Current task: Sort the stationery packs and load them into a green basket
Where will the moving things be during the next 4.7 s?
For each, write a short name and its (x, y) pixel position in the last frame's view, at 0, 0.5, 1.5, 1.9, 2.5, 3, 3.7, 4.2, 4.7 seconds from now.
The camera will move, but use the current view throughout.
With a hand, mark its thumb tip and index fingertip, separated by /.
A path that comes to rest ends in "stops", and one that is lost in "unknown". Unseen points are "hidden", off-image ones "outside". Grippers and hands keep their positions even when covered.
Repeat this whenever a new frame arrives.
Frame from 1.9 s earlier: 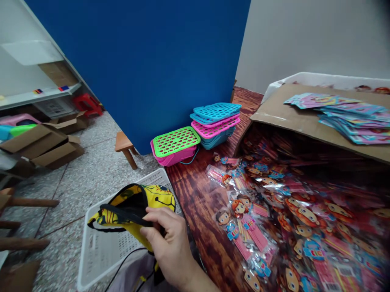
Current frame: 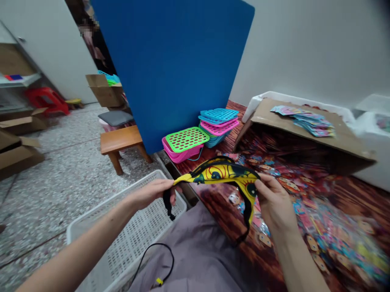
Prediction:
yellow patterned waist bag with black strap: (218, 173) (209, 169) (210, 163) (211, 165) (215, 178) (215, 185) (217, 183) (220, 184) (222, 183)
left hand: (175, 183)/(181, 193) (172, 185)/(184, 199) (193, 182)/(199, 184) (195, 189)/(204, 187) (218, 218)/(222, 223) (255, 257)/(256, 249) (255, 227)/(252, 231) (280, 281)/(267, 282) (292, 277)/(281, 274)
right hand: (253, 181)/(255, 176) (239, 168)/(240, 166) unknown

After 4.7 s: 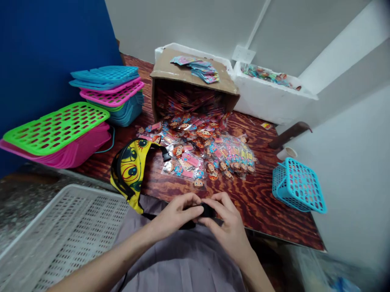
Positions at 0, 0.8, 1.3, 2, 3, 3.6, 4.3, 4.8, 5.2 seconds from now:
yellow patterned waist bag with black strap: (130, 167) (131, 167) (126, 168) (123, 168) (118, 167) (124, 167) (118, 169) stops
left hand: (204, 209)/(201, 209) (200, 218)/(204, 205) (199, 219)/(203, 205) (199, 226)/(198, 209) (196, 239)/(198, 207) (195, 247)/(197, 222) (178, 214)/(177, 200) (172, 204)/(170, 191) (161, 210)/(161, 199)
right hand: (200, 217)/(199, 204) (204, 216)/(204, 207) (198, 212)/(198, 195) (197, 213)/(200, 214) unknown

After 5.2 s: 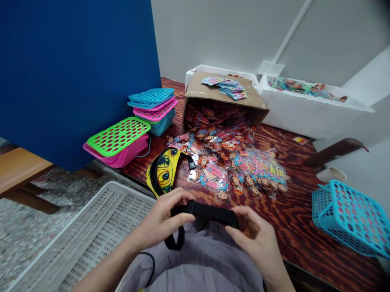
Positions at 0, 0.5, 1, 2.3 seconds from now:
left hand: (196, 213)/(195, 203) (208, 230)/(207, 212) (212, 228)/(215, 214) (206, 210)/(203, 195)
right hand: (226, 223)/(230, 213) (208, 220)/(206, 219) (210, 217)/(213, 227) (242, 226)/(221, 197)

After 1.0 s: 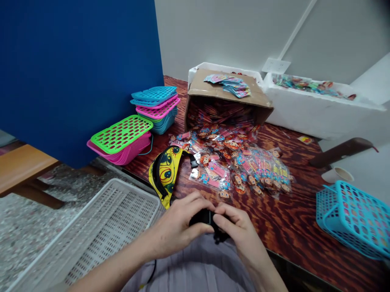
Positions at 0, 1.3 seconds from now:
left hand: (214, 227)/(217, 212) (209, 209)/(205, 193)
right hand: (212, 215)/(214, 225) (245, 226)/(224, 196)

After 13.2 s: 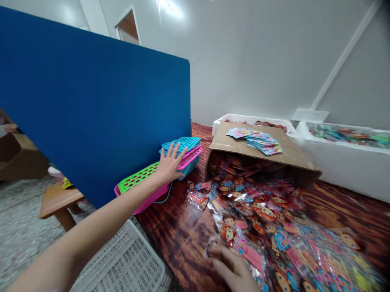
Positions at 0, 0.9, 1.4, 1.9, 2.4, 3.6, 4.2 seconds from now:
stack of blue and pink basket lids: (182, 150) (171, 126) (144, 139) (98, 160) (158, 152) (156, 173) (156, 173)
green plastic basket: hidden (181, 154) (185, 139) (189, 180) (194, 242) (210, 264) outside
left hand: (182, 173)/(185, 148) (162, 140)/(159, 127) unknown
right hand: (211, 261)/(208, 255) (182, 152)/(188, 152) (193, 143)/(195, 142) unknown

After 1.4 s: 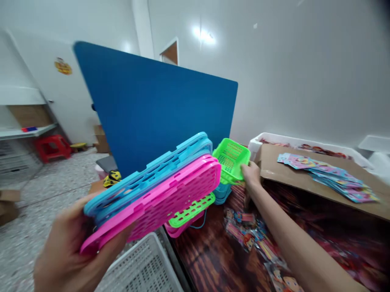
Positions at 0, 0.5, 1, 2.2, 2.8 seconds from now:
stack of blue and pink basket lids: (216, 166) (185, 189) (223, 179) (207, 197) (207, 197)
green plastic basket: (231, 161) (239, 210) outside outside outside

